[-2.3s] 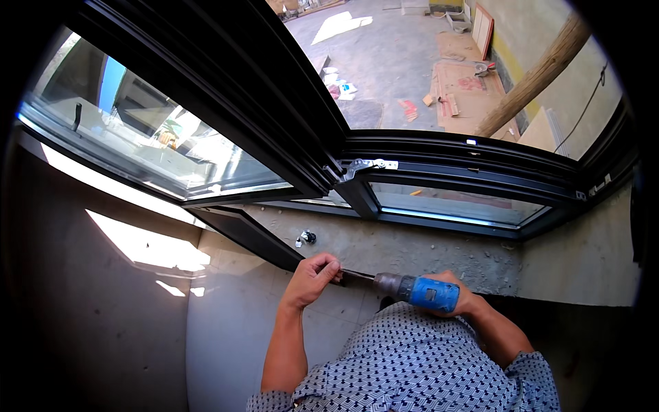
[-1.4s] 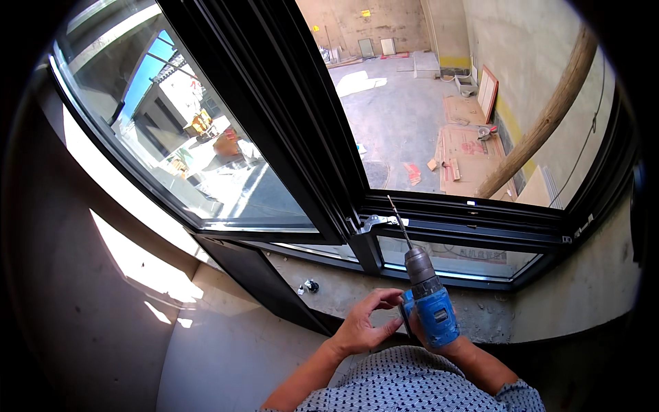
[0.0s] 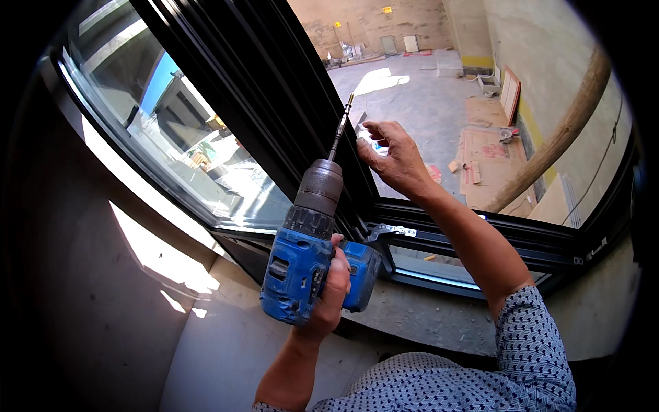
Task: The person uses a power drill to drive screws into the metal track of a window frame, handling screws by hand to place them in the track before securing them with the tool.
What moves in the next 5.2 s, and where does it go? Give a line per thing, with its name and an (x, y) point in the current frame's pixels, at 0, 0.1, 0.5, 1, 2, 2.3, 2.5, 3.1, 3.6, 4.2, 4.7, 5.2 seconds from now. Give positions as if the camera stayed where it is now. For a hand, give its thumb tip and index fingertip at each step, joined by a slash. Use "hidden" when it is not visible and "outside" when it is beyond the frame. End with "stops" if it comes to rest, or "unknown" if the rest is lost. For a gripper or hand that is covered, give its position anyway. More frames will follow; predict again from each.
blue cordless power drill: (306, 247) (299, 242) (295, 229) (292, 213) (276, 183) (272, 181) (268, 175) (267, 175) (264, 172) stops
small brass-colored screw: (351, 98) (340, 99) (327, 97) (318, 98) (310, 80) (309, 79) (311, 78) stops
left hand: (338, 261)/(341, 240) (334, 256)/(336, 236) (331, 245)/(330, 225) (331, 231)/(327, 213) (319, 206)/(314, 190) (316, 203)/(312, 188) (313, 200)/(308, 184) (309, 199)/(307, 185) (307, 193)/(305, 184) (306, 193)/(302, 191) (305, 187)/(304, 193) (303, 188)/(304, 192)
right hand: (361, 144)/(367, 126) (344, 130)/(353, 112) (326, 113)/(330, 105) (327, 114)/(331, 108) (328, 116)/(329, 106) (325, 116)/(328, 105) (323, 110)/(325, 103) (313, 95)/(309, 89) (309, 93)/(309, 84) (308, 93)/(312, 83) (308, 93)/(314, 80) (309, 93)/(319, 74)

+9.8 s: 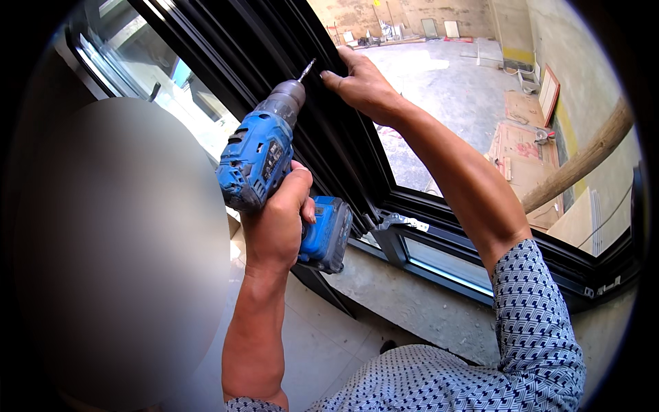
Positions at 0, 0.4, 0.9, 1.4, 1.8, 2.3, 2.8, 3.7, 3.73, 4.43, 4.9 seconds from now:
blue cordless power drill: (263, 146) (263, 143) (264, 140) (268, 135) (268, 139) (278, 160) (297, 277) (373, 339) (374, 341) (445, 378) outside
left hand: (306, 172)/(303, 173) (307, 171)/(304, 171) (308, 167)/(307, 168) (312, 162)/(314, 161) (313, 164)/(313, 163) (319, 180)/(320, 182) (320, 284)/(323, 274) (367, 365)/(379, 324) (367, 367)/(381, 326) (439, 300)/(440, 289) (495, 238)/(487, 232)
right hand: (321, 73)/(326, 61) (321, 73)/(325, 61) (317, 76)/(325, 53) (318, 75)/(327, 51) (319, 77)/(322, 57) (320, 77)/(324, 55) (353, 83)/(358, 70) (353, 357)/(366, 332) (354, 358)/(367, 333) (424, 387)/(442, 378) outside

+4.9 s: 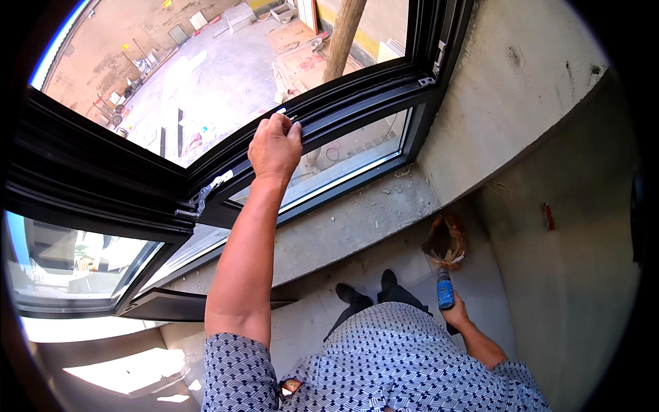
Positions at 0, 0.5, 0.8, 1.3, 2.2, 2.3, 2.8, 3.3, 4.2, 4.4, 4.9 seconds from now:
blue cordless power drill: (445, 290) (447, 302) (446, 283) (440, 275) (418, 284) (420, 284) (425, 284) (422, 282) (435, 266) (442, 265) (447, 256)
small brass-colored screw: hidden (297, 118) (297, 117) (341, 218) (338, 259) (338, 260) (341, 268) (338, 271) (361, 237) (365, 230) (373, 221)
left hand: (298, 125)/(287, 128) (301, 129)/(297, 126) (299, 126)/(294, 126) (340, 218)/(340, 221) (329, 252)/(336, 254) (329, 254)/(336, 256) (337, 262)/(341, 265) (334, 270)/(340, 268) (356, 347)/(354, 350) (352, 350)/(350, 358) (280, 300)/(281, 305)
right hand: (440, 305)/(448, 292) (441, 319)/(447, 309) (440, 301)/(447, 288) (434, 292)/(438, 276) (414, 299)/(416, 287) (414, 300)/(415, 287) (422, 300)/(423, 290) (420, 299)/(421, 291) (430, 282)/(435, 276) (435, 281)/(440, 276) (442, 271)/(447, 266)

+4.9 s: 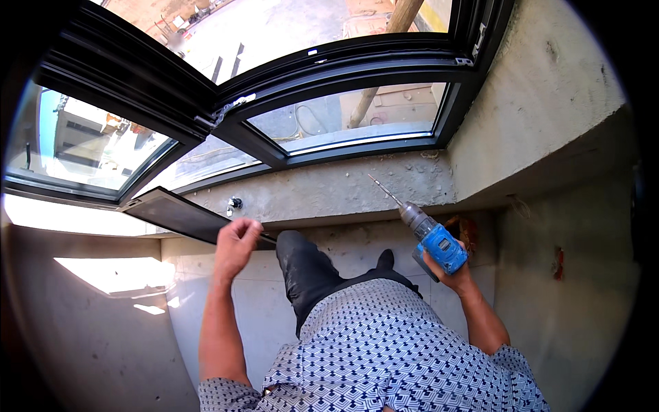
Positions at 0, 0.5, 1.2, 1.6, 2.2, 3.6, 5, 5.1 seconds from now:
blue cordless power drill: (436, 240) (469, 220) (525, 49) outside outside outside hidden hidden
small brass-colored screw: (372, 177) (400, 119) hidden hidden outside outside hidden hidden
left hand: (260, 224)/(260, 230) (279, 66)/(262, 58) (310, 67)/(287, 64) (310, 95)/(295, 93) (308, 102)/(295, 101) unknown
right hand: (425, 255)/(432, 251) (445, 232)/(450, 230) (489, 57)/(481, 44) outside (397, 9)/outside outside unknown

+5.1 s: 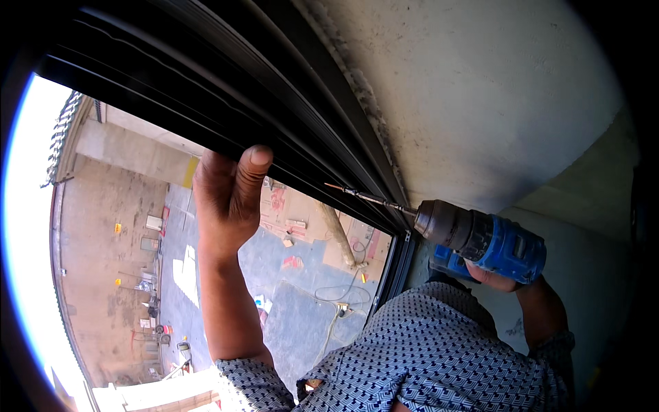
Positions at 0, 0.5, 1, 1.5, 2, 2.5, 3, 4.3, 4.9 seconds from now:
blue cordless power drill: (484, 242) (486, 239) (487, 240) (482, 251) (474, 259) (482, 249) (488, 245) (491, 253) (491, 250)
left hand: (260, 156)/(261, 125) (253, 166)/(256, 124) (252, 167)/(253, 125) (250, 157)/(251, 114) (250, 166)/(255, 125) (275, 163)/(271, 157) (277, 169)/(279, 157) (275, 166)/(276, 154) (274, 164)/(276, 153)
right hand: (466, 266)/(465, 239) (464, 263)/(471, 243) (465, 270)/(472, 249) (461, 273)/(469, 255) (453, 279)/(465, 267) (459, 271)/(470, 254) (466, 263)/(477, 249) (476, 277)/(480, 261) (474, 270)/(482, 257)

